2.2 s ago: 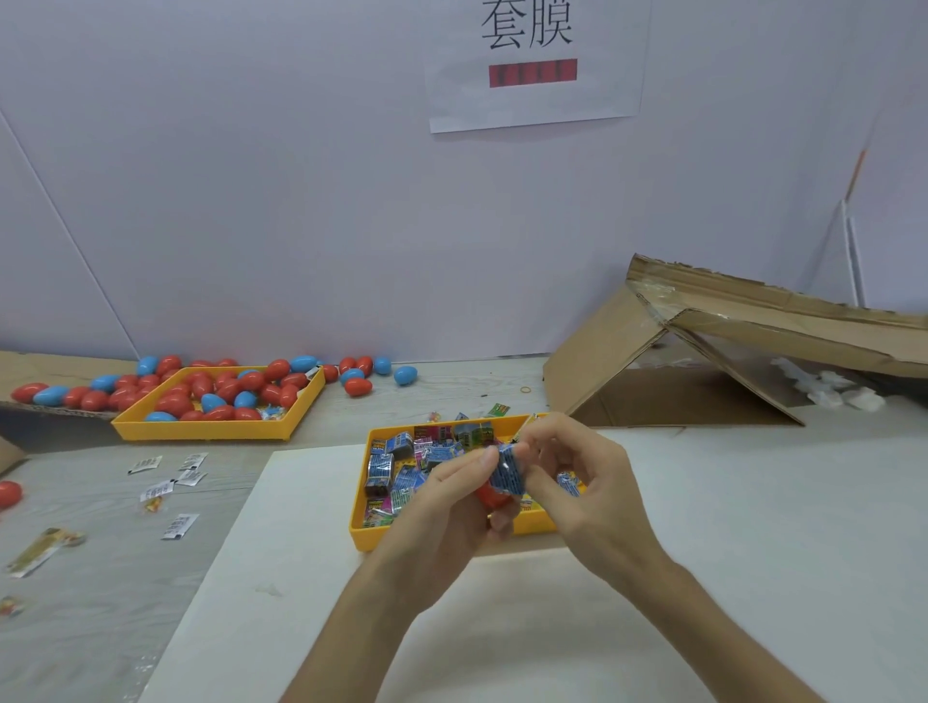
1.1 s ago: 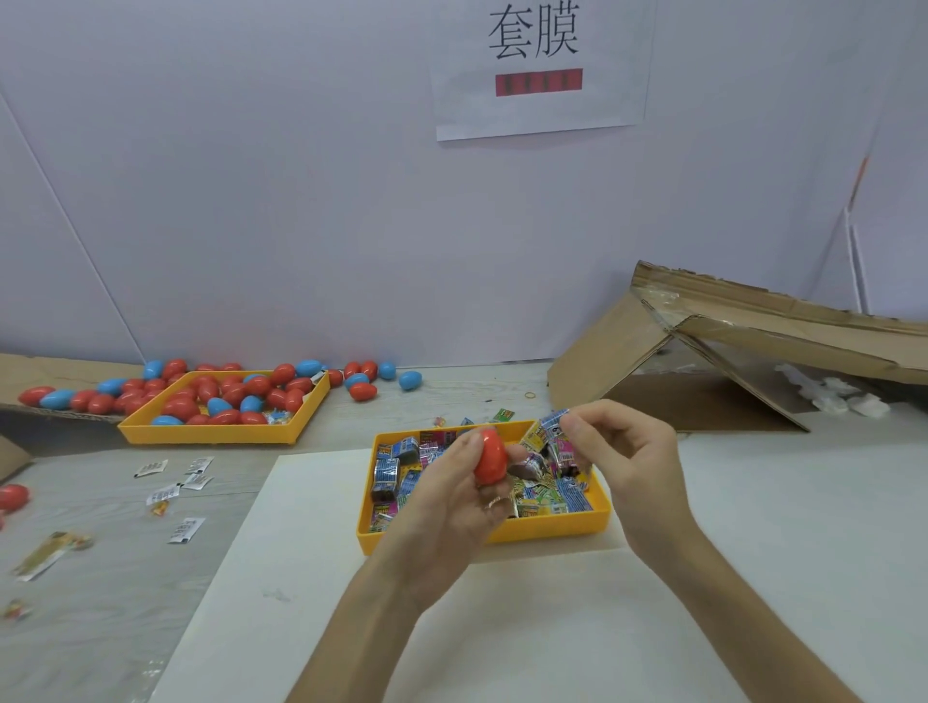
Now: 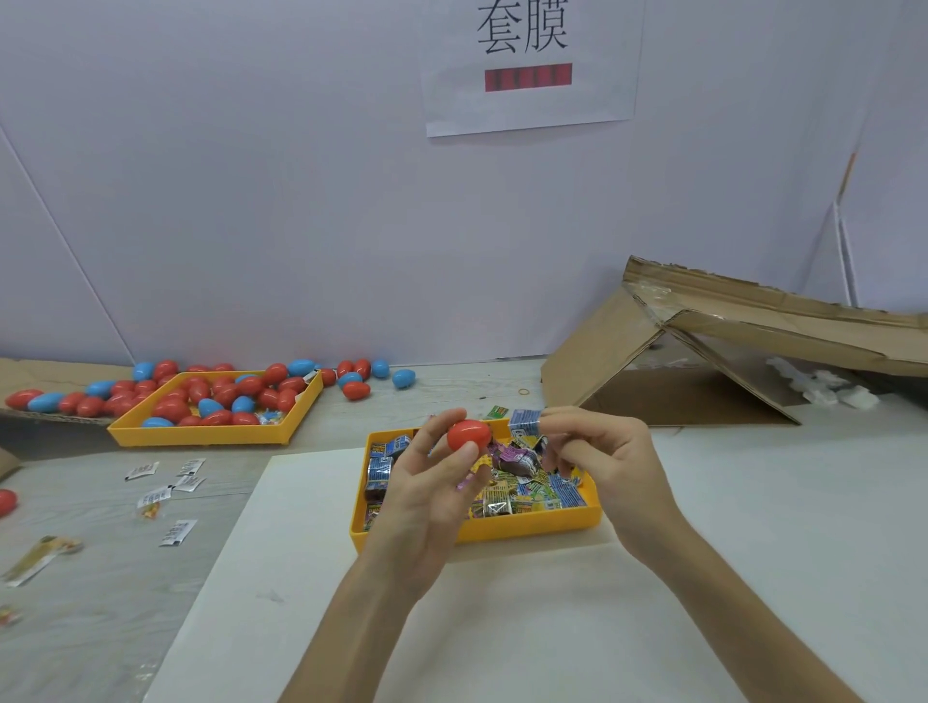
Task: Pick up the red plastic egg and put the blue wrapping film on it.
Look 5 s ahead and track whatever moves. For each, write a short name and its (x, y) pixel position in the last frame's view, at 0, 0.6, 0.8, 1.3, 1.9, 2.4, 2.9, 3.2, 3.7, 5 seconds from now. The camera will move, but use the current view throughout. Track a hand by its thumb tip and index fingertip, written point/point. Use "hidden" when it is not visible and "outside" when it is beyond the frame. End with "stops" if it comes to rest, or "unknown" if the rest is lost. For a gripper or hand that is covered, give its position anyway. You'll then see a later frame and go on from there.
red plastic egg: (468, 435) (473, 427) (474, 428) (475, 432) (463, 440) (440, 431) (485, 442) (496, 448) (498, 448) (505, 442)
blue wrapping film: (525, 422) (515, 426) (518, 424) (507, 436) (486, 443) (463, 427) (501, 443) (509, 447) (514, 450) (502, 443)
left hand: (483, 448)/(473, 410) (481, 433)/(464, 403) (478, 435)/(467, 404) (472, 438)/(471, 410) (480, 443)/(469, 417) (451, 435)/(441, 412) (496, 448)/(489, 418) (509, 451)/(501, 422) (502, 446)/(502, 418) (484, 442)/(496, 421)
right hand: (558, 442)/(533, 433) (542, 439)/(519, 413) (544, 436)/(523, 413) (533, 445)/(506, 424) (515, 461)/(484, 434) (560, 441)/(525, 432) (526, 445)/(508, 439) (520, 444)/(516, 443) (523, 440)/(519, 437) (502, 457)/(505, 425)

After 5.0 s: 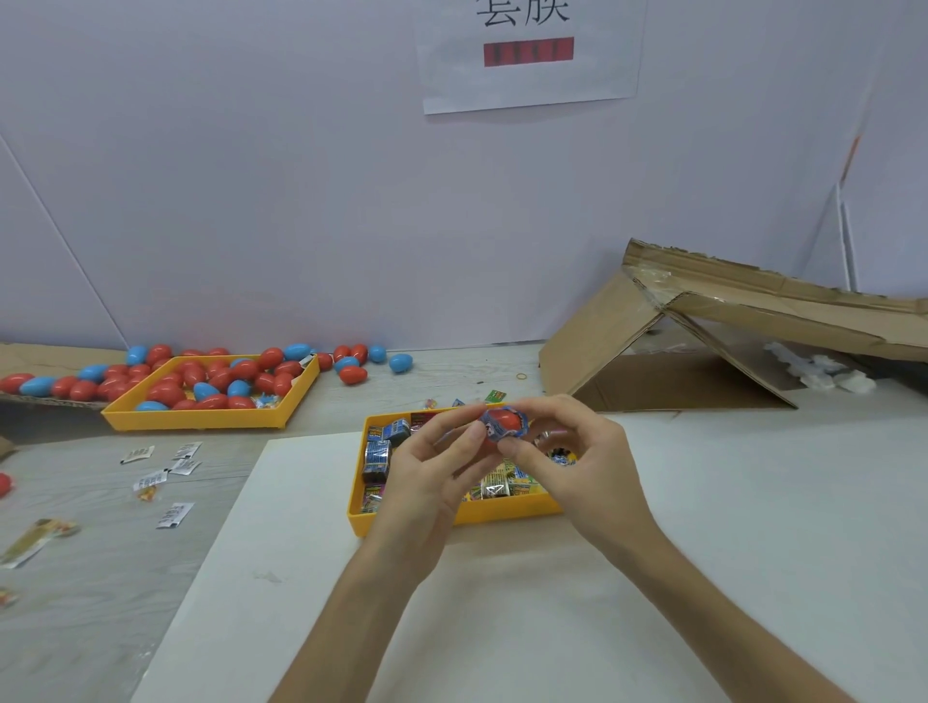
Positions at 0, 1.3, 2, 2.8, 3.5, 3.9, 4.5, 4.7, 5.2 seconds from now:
red plastic egg: (503, 423) (496, 422) (501, 439) (514, 445) (527, 455) (507, 435) (506, 433) (502, 428) (501, 421)
blue wrapping film: (500, 425) (495, 422) (506, 439) (512, 444) (528, 442) (507, 435) (508, 433) (502, 428) (504, 421)
left hand: (482, 423)/(494, 403) (483, 410)/(517, 404) (507, 434)/(519, 402) (522, 453)/(515, 401) (530, 463)/(528, 409) (510, 438)/(513, 394) (501, 427)/(521, 400) (494, 421)/(513, 397) (489, 420)/(511, 391)
right hand: (500, 439)/(503, 407) (502, 438)/(494, 404) (520, 428)/(503, 401) (529, 422)/(513, 414) (539, 400)/(516, 422) (530, 427)/(514, 402) (517, 430)/(508, 411) (516, 430)/(507, 411) (515, 429)/(500, 401)

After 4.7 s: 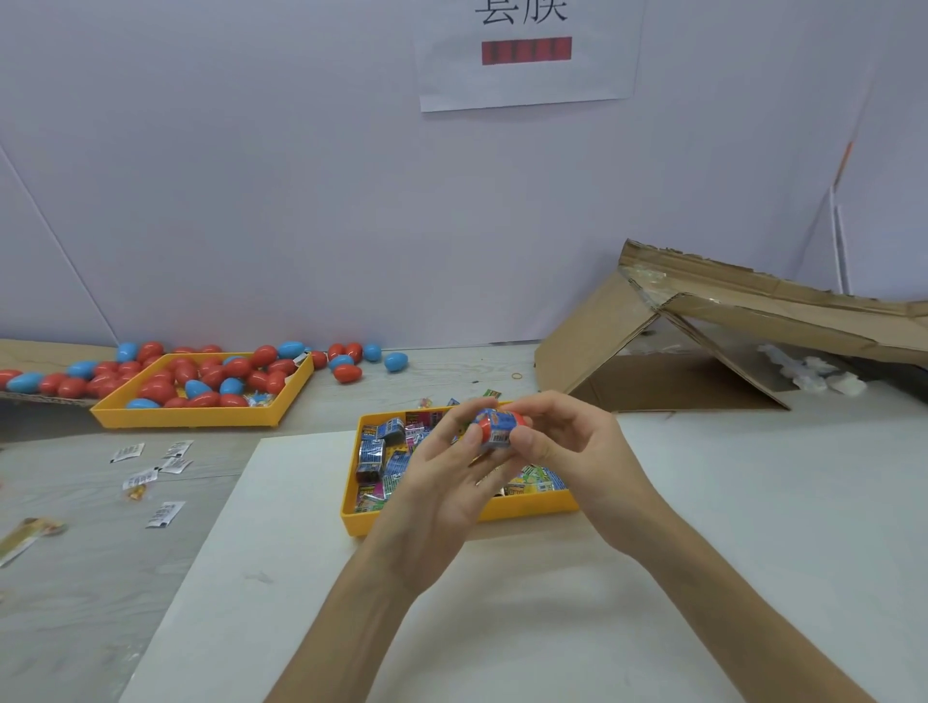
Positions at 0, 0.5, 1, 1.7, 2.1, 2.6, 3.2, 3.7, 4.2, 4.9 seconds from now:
red plastic egg: (497, 428) (497, 420) (495, 423) (496, 428) (495, 430) (508, 449) (504, 433) (491, 428) (501, 434) (511, 447)
blue wrapping film: (497, 428) (500, 420) (499, 421) (496, 428) (493, 430) (509, 448) (502, 434) (491, 428) (501, 435) (509, 449)
left hand: (490, 420)/(508, 397) (484, 420)/(507, 391) (482, 420)/(505, 397) (484, 417)/(508, 396) (486, 421)/(505, 398) (512, 442)/(520, 410) (502, 437)/(506, 399) (500, 440)/(497, 394) (502, 443)/(502, 402) (520, 461)/(513, 405)
right hand: (511, 430)/(502, 411) (511, 429)/(495, 400) (507, 433)/(495, 403) (501, 444)/(489, 414) (506, 437)/(493, 408) (519, 425)/(501, 426) (535, 408)/(527, 395) (508, 439)/(513, 432) (518, 436)/(521, 441) (562, 408)/(567, 408)

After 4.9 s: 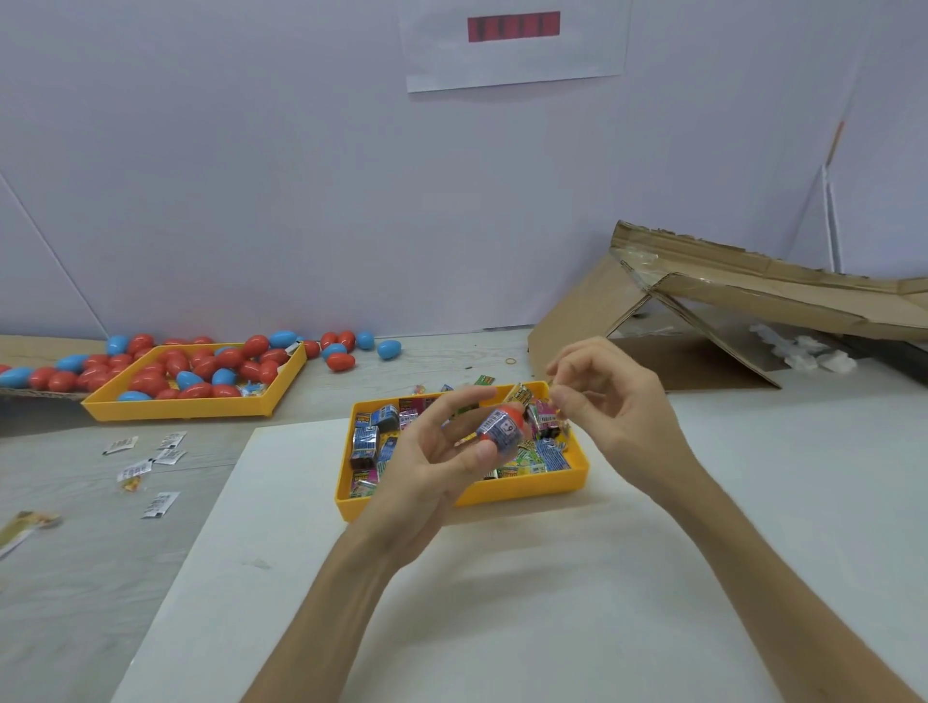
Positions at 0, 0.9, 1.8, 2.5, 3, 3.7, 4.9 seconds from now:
red plastic egg: (502, 429) (486, 415) (498, 427) (487, 405) (500, 405) stops
blue wrapping film: (500, 431) (486, 415) (498, 427) (483, 405) (495, 406) stops
left hand: (511, 442)/(504, 387) (498, 430)/(491, 385) (505, 443)/(502, 390) (458, 392)/(504, 394) (478, 410)/(487, 411) (478, 408)/(499, 391) (487, 420)/(493, 401)
right hand: (553, 389)/(557, 390) (512, 419)/(513, 417) (523, 427)/(524, 427) (501, 419)/(497, 384) (504, 411)/(513, 388) (513, 406)/(516, 395) (503, 418)/(500, 388)

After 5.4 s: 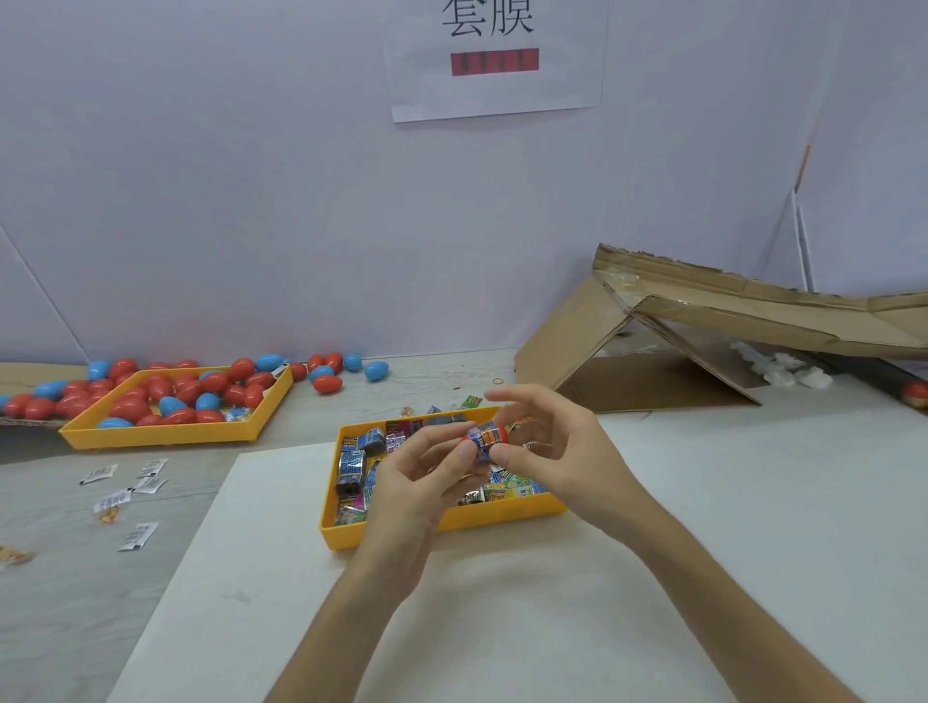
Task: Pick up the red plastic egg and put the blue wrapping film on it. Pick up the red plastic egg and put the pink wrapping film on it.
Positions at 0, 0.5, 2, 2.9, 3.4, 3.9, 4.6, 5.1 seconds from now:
red plastic egg: (487, 439) (476, 337) hidden hidden hidden hidden hidden hidden
blue wrapping film: (486, 439) (476, 335) hidden hidden hidden hidden hidden hidden
red plastic egg: hidden hidden hidden hidden hidden hidden (455, 440) (453, 463)
pink wrapping film: hidden hidden (486, 454) (485, 460) (488, 458) (483, 458) (482, 461) (504, 432)
left hand: (471, 445)/(478, 425) (429, 433)/(432, 429) (430, 466)/(441, 464) (384, 410)/(401, 412) (248, 399)/(256, 386) (262, 386)/(256, 380) (488, 444)/(495, 436) (493, 479)/(491, 450)
right hand: (490, 448)/(485, 405) (486, 336)/(479, 333) (492, 466)/(494, 465) (498, 466)/(493, 467) (507, 472)/(502, 468) (497, 464)/(486, 467) (495, 466)/(486, 467) (511, 422)/(505, 430)

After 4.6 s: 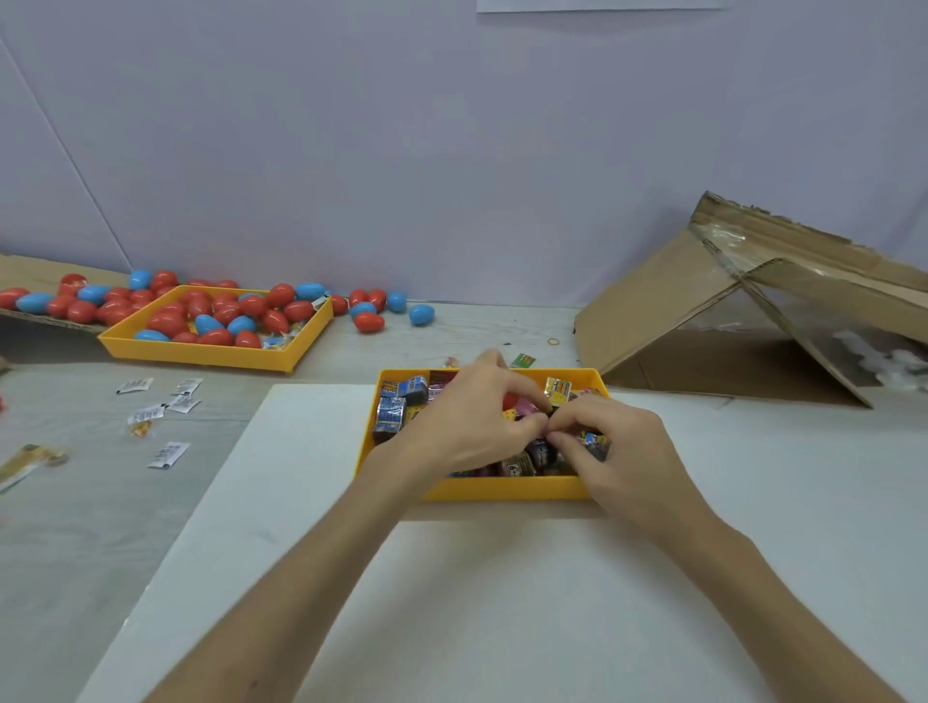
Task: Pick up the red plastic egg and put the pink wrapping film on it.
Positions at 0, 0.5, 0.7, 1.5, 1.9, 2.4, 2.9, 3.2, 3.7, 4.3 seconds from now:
red plastic egg: (510, 401) (503, 426) (500, 416) (492, 426) (486, 422) (498, 435) (495, 434) (494, 427) (505, 437) (498, 447)
pink wrapping film: (539, 431) (573, 401) (586, 399) (553, 418) (545, 408) (562, 413) (562, 417) (564, 425) (568, 406) (554, 406)
left hand: (548, 412)/(556, 404) (548, 451)/(548, 418) (555, 428)/(549, 398) (548, 412)/(550, 421) (538, 390)/(545, 425) (555, 404)/(563, 416) (554, 399)/(556, 392) (557, 409)/(566, 412) (570, 428)/(566, 431) (549, 411)/(545, 424)
right hand: (553, 437)/(545, 437) (582, 391)/(576, 400) (597, 385)/(587, 391) (563, 397)/(552, 390) (555, 422)/(535, 380) (555, 406)/(547, 395) (564, 413)/(552, 392) (553, 423)/(543, 407) (570, 410)/(547, 388) (572, 415)/(550, 394)

